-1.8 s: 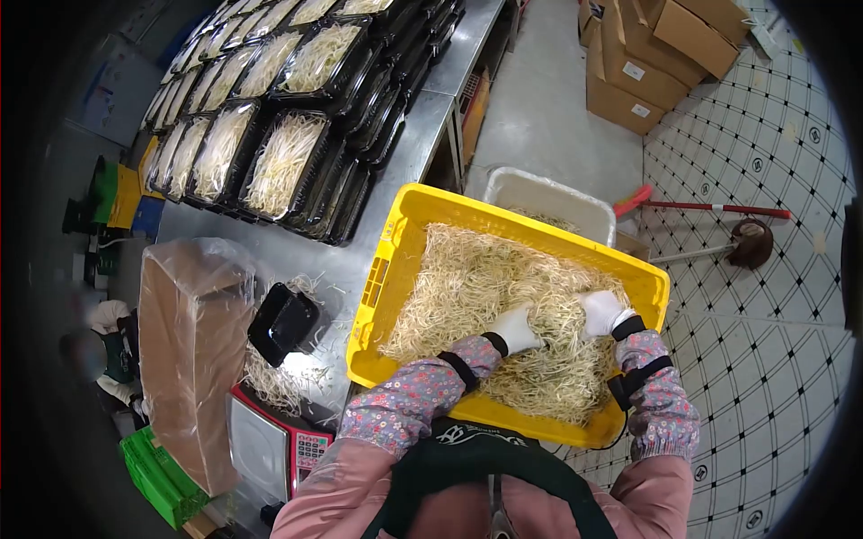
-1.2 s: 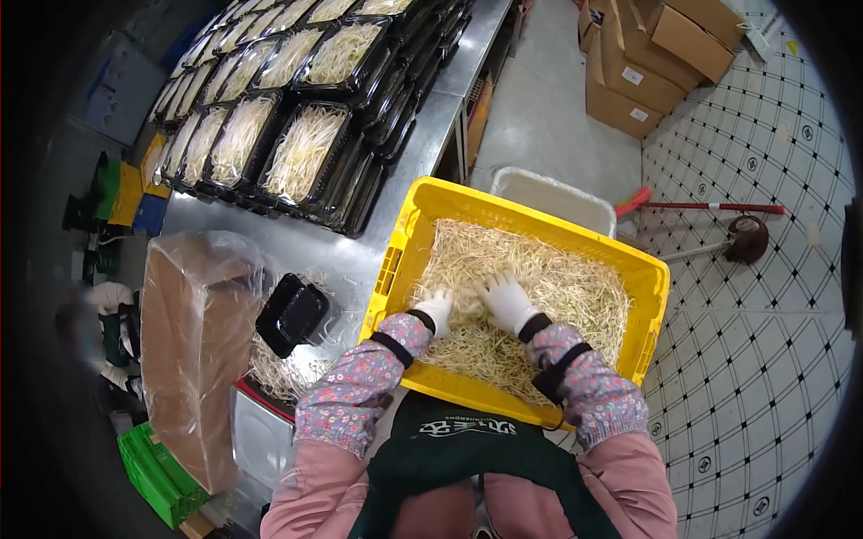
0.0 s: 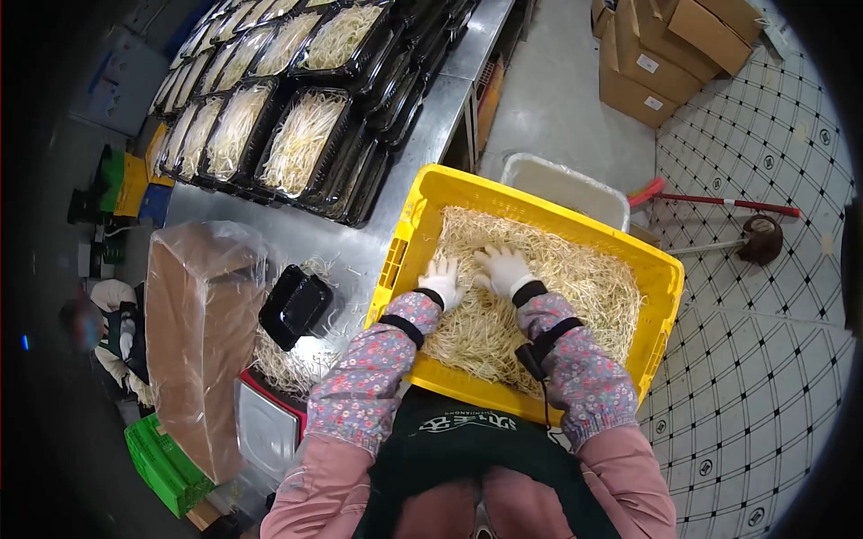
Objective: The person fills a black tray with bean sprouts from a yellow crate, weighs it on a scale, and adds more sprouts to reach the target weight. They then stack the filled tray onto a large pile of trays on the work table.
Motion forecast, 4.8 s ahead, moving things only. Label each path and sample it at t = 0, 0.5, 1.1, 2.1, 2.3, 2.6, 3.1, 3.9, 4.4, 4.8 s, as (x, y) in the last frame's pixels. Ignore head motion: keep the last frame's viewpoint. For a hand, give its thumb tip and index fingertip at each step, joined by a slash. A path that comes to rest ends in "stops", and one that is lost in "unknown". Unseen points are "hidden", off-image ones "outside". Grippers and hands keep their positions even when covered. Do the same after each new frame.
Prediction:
handful of bean sprouts: hidden hidden hidden hidden (501, 286) (506, 290) (493, 290) (478, 307) (487, 286) (475, 301)
left hand: (465, 296)/(460, 270) (462, 270)/(457, 252) (464, 359)/(473, 291) (490, 325)/(499, 290) (491, 309)/(487, 252) (482, 308)/(484, 278) (486, 303)/(492, 277) (238, 284)/(238, 265) (267, 345)/(256, 344) (290, 336)/(288, 337)
right hand: (479, 284)/(485, 269) (474, 259)/(481, 247) (520, 345)/(492, 287) (504, 317)/(493, 267) (524, 322)/(514, 260) (537, 291)/(531, 274) (511, 289)/(505, 256) (468, 342)/(474, 286) (480, 314)/(478, 261) (475, 321)/(471, 282)

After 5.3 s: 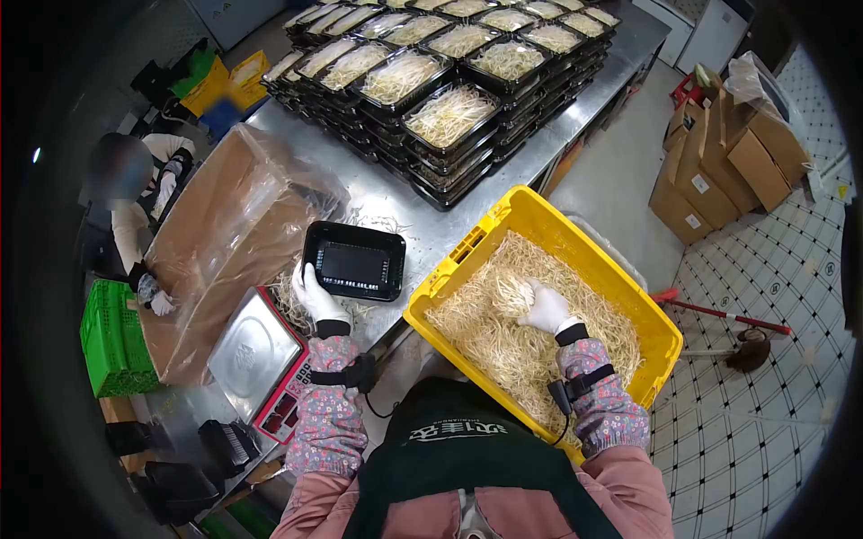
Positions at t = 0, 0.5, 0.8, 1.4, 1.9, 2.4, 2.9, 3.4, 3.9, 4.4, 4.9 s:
black plastic tray: (353, 261) (342, 285) (239, 340) (224, 354) (229, 349) (222, 354) (222, 354) (229, 347) (224, 350) (227, 344) (220, 355)
handful of bean sprouts: (512, 295) (364, 285) (239, 343) (229, 349) (234, 343) (222, 354) (222, 354) (233, 341) (218, 355) (228, 343) (225, 350)
pinch of loose bean sprouts: hidden hidden hidden hidden (242, 310) (342, 272) (264, 273) (253, 341) (198, 348) hidden hidden
left hand: (311, 265)/(303, 257) (356, 301)/(333, 275) (239, 352)/(236, 338) (233, 358)/(217, 339) (233, 356)/(218, 339) (189, 387)/(176, 377) (220, 393)/(194, 376) (244, 356)/(221, 328) (231, 372)/(190, 352) (238, 357)/(215, 337) (227, 354)/(215, 341)
right hand: (519, 323)/(528, 280) (370, 292)/(361, 269) (251, 344)/(225, 328) (247, 351)/(219, 325) (245, 305)/(246, 299) (338, 268)/(341, 267) (266, 273)/(266, 264) (257, 346)/(257, 336) (203, 344)/(203, 337) (230, 352)/(224, 321) (215, 351)/(213, 331)

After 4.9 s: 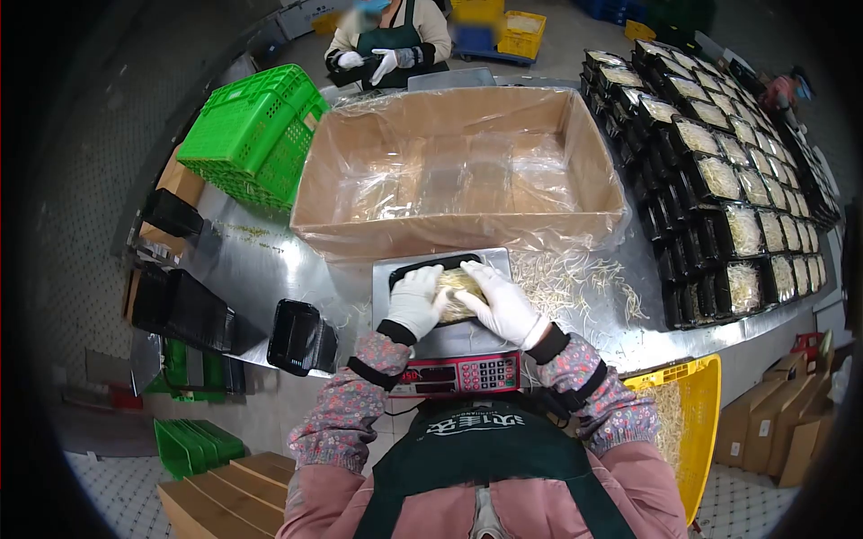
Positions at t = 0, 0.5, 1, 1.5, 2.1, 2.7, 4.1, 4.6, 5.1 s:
black plastic tray: (438, 290) (416, 290) (456, 293) (457, 292) (454, 292) (454, 292) (456, 298) (455, 300) (508, 300)
handful of bean sprouts: (449, 291) (427, 290) (467, 296) (468, 292) (454, 292) (454, 292) (456, 298) (456, 298) (509, 300)
clear plastic lid: hidden hidden hidden hidden (496, 190) (494, 205) (455, 289) (456, 295) (509, 297)
left hand: (442, 293)/(436, 267) (434, 300)/(415, 265) (464, 291)/(463, 266) (474, 293)/(472, 262) (323, 349)/(322, 335) (328, 357)/(328, 347) (412, 277)/(408, 272) (414, 317)/(410, 313) (454, 311)/(450, 298)
right hand: (462, 297)/(470, 270) (528, 305)/(536, 275) (510, 279)/(510, 274) (505, 234)/(499, 228) (488, 196)/(502, 172) (497, 214)/(502, 202) (482, 263)/(484, 259) (496, 303)/(506, 300) (544, 335)/(557, 328)

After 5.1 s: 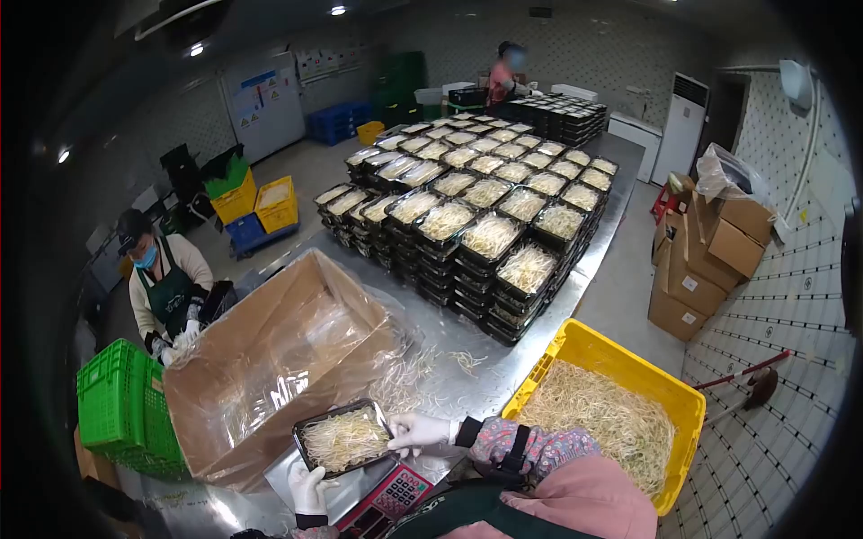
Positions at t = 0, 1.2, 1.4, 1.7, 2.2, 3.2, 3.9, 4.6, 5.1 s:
black plastic tray: (344, 439) (532, 263) (532, 262) (527, 256) (530, 259) (530, 259) (530, 259) (547, 233) (568, 206)
handful of bean sprouts: (344, 439) (532, 257) (532, 257) (526, 252) (530, 255) (530, 255) (530, 255) (548, 229) (569, 203)
clear plastic lid: (344, 437) (532, 257) (532, 257) (526, 252) (531, 255) (531, 255) (531, 255) (548, 229) (569, 203)
stack of filled sprout trays: (516, 302) (516, 302) (516, 302) (516, 302) (516, 302) (516, 302) (514, 303) (535, 260) (557, 233)
left hand: (320, 470)/(311, 463) (389, 404)/(393, 395) (403, 399)/(406, 390) (419, 400)/(422, 390) (395, 385)/(401, 373) (433, 101)/(433, 93) (478, 305)/(500, 319) (503, 279)/(524, 290) (530, 254)/(548, 263)
right hand: (388, 442)/(395, 431) (516, 262)/(525, 243) (515, 265)/(523, 247) (507, 259)/(517, 243) (579, 192)/(599, 168) unknown

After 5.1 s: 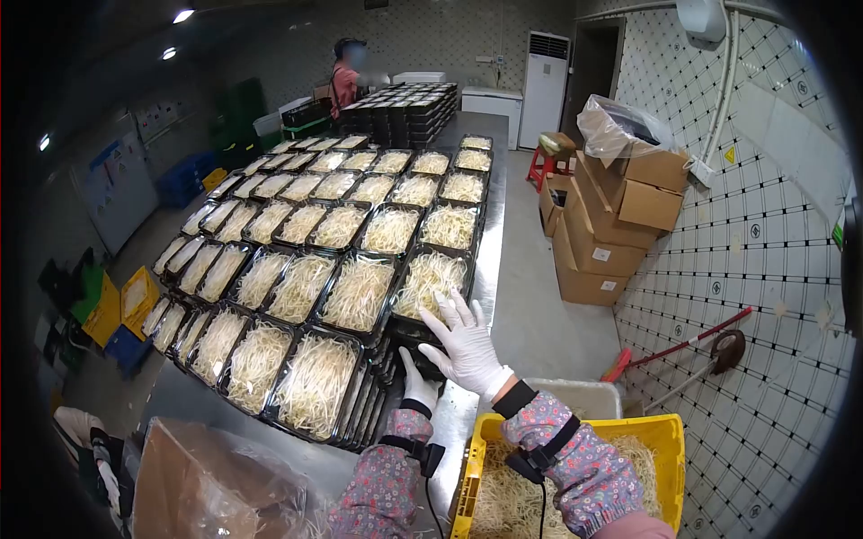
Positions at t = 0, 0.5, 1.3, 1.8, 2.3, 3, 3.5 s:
black plastic tray: (430, 288) (439, 265) stops
handful of bean sprouts: (430, 284) (439, 260) stops
clear plastic lid: (430, 284) (439, 260) stops
stack of filled sprout trays: (423, 337) (434, 318) stops
stack of filled sprout trays: (330, 407) (330, 407) (339, 409) (354, 383) (371, 339) (383, 308) (384, 315)
left hand: (397, 348)/(427, 342) (440, 344)/(422, 333) (307, 428)/(336, 411) (323, 397)/(343, 384) (343, 346)/(364, 340) (371, 336)/(377, 355) unknown
right hand: (426, 347)/(425, 310) (572, 427)/(583, 393) (668, 484)/(674, 476) (664, 484)/(674, 475) (662, 487)/(677, 476) (660, 490)/(680, 479) unknown

